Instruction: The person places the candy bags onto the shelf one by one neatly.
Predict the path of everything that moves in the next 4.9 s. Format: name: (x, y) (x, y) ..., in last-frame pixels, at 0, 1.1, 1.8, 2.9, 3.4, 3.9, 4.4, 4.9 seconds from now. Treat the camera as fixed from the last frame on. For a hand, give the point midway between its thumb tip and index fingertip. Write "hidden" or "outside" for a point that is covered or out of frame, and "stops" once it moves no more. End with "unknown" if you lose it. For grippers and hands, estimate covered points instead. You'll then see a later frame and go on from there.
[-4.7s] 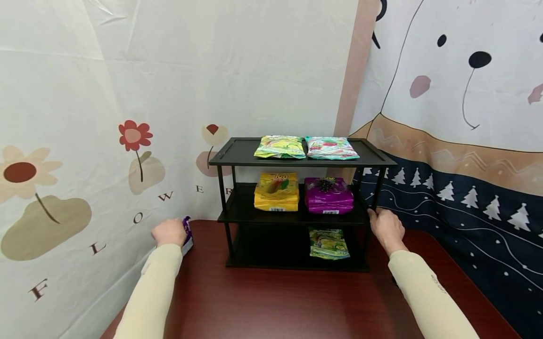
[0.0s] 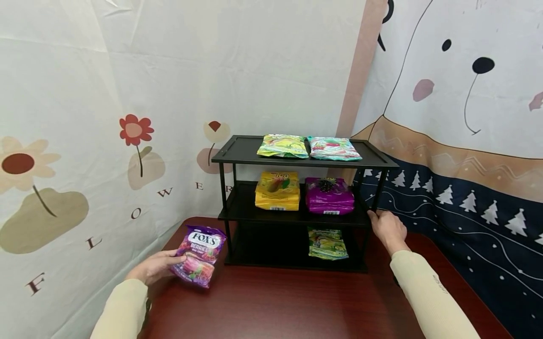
purple Fox's berries candy bag: (199, 255) (241, 267) (265, 255) (271, 256) (272, 256) (273, 252) stops
left hand: (180, 257) (223, 262) (246, 250) (258, 258) (260, 270) (260, 265) (263, 263) (263, 272)

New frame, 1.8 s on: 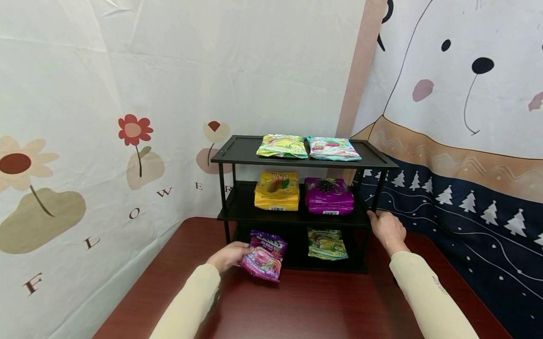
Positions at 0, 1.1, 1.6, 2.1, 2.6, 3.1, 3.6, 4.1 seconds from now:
purple Fox's berries candy bag: (265, 255) (270, 256) (272, 256) (273, 253) (274, 249) (273, 249) (274, 245) (276, 242)
left hand: (246, 250) (257, 258) (260, 271) (260, 265) (262, 263) (263, 272) (265, 273) (267, 270)

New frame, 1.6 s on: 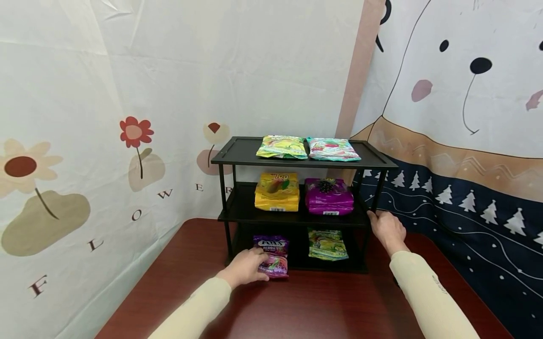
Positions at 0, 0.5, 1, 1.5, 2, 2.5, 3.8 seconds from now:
purple Fox's berries candy bag: (272, 256) (273, 253) (274, 250) (273, 249) (274, 245) stops

